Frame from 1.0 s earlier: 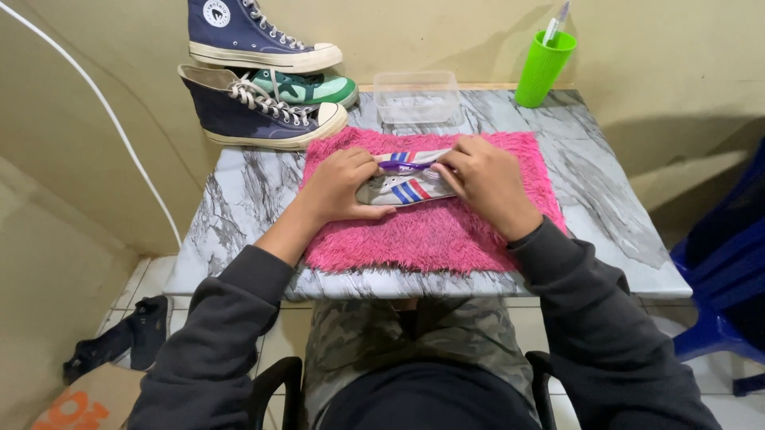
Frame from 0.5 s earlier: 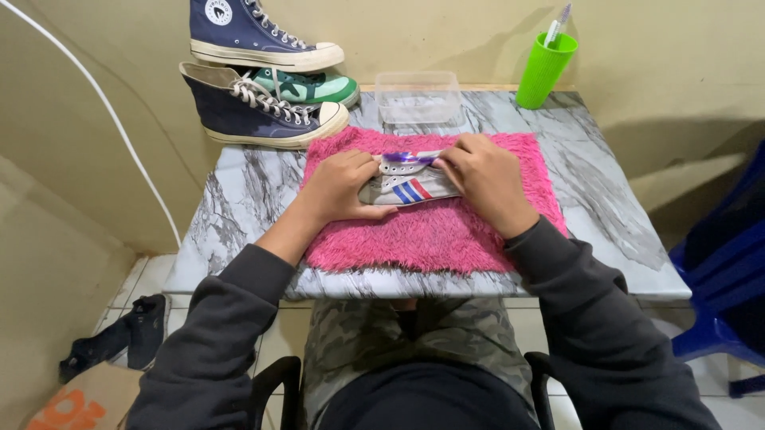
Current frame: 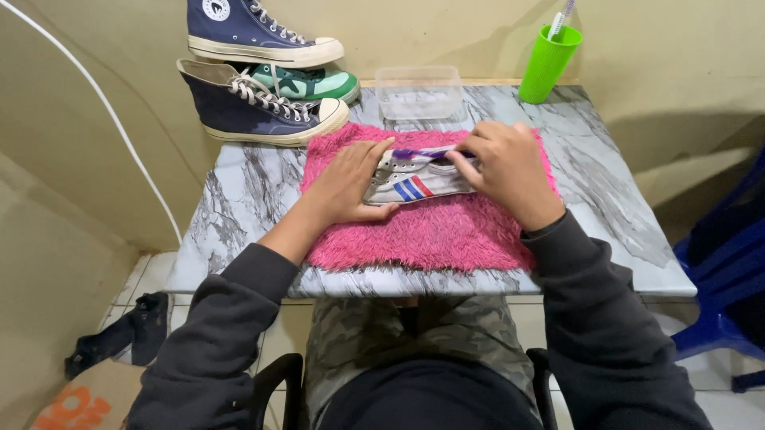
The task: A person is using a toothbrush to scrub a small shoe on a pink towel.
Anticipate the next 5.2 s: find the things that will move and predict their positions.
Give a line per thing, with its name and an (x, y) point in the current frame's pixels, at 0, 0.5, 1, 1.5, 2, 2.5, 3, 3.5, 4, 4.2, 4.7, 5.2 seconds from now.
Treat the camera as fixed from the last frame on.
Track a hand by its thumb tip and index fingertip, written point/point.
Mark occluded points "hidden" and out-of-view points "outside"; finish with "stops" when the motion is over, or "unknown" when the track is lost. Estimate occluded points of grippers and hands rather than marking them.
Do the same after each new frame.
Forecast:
purple toothbrush: (428, 154) (439, 149) (425, 159) (436, 159) (435, 158) (437, 157) (426, 165) (437, 158) (440, 157) (447, 156) (442, 151) (461, 152)
left hand: (393, 213)/(392, 143) (394, 213)/(396, 151) (397, 214)/(392, 149) (395, 213)/(392, 151) (396, 213)/(392, 152) (396, 213)/(393, 152) (396, 212)/(393, 152) (397, 213)/(393, 152) (401, 210)/(410, 160) (399, 207)/(411, 163) (400, 210)/(408, 164) (397, 208)/(404, 165)
right hand: (453, 154)/(462, 153) (464, 154)/(467, 152) (452, 161)/(453, 162) (459, 167)/(455, 159) (454, 175)/(439, 160) (459, 174)/(441, 159) (451, 185)/(432, 168) (455, 175)/(440, 160) (458, 176)/(444, 160) (461, 171)/(445, 152) (453, 166)/(439, 154) (470, 164)/(457, 157)

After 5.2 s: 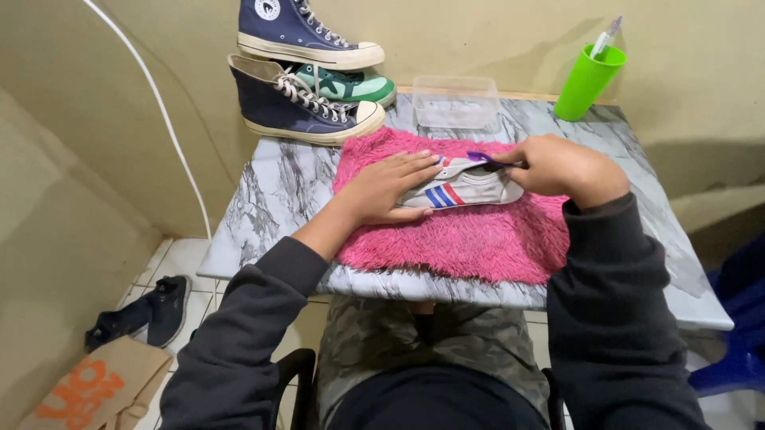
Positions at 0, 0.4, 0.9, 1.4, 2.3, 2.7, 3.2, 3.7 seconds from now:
purple toothbrush: (498, 162) (470, 168) (466, 165) (467, 170) (463, 165) (461, 177) (457, 181) (457, 192)
left hand: (429, 213)/(439, 171) (430, 214)/(442, 170) (427, 218)/(432, 157) (428, 217)/(433, 159) (425, 217)/(421, 152) stops
right hand: (507, 175)/(493, 167) (488, 177)/(470, 173) (484, 171)/(478, 169) (487, 177)/(485, 177) (481, 173)/(477, 173) (486, 182)/(478, 180) (482, 187)/(473, 182) (484, 199)/(468, 194)

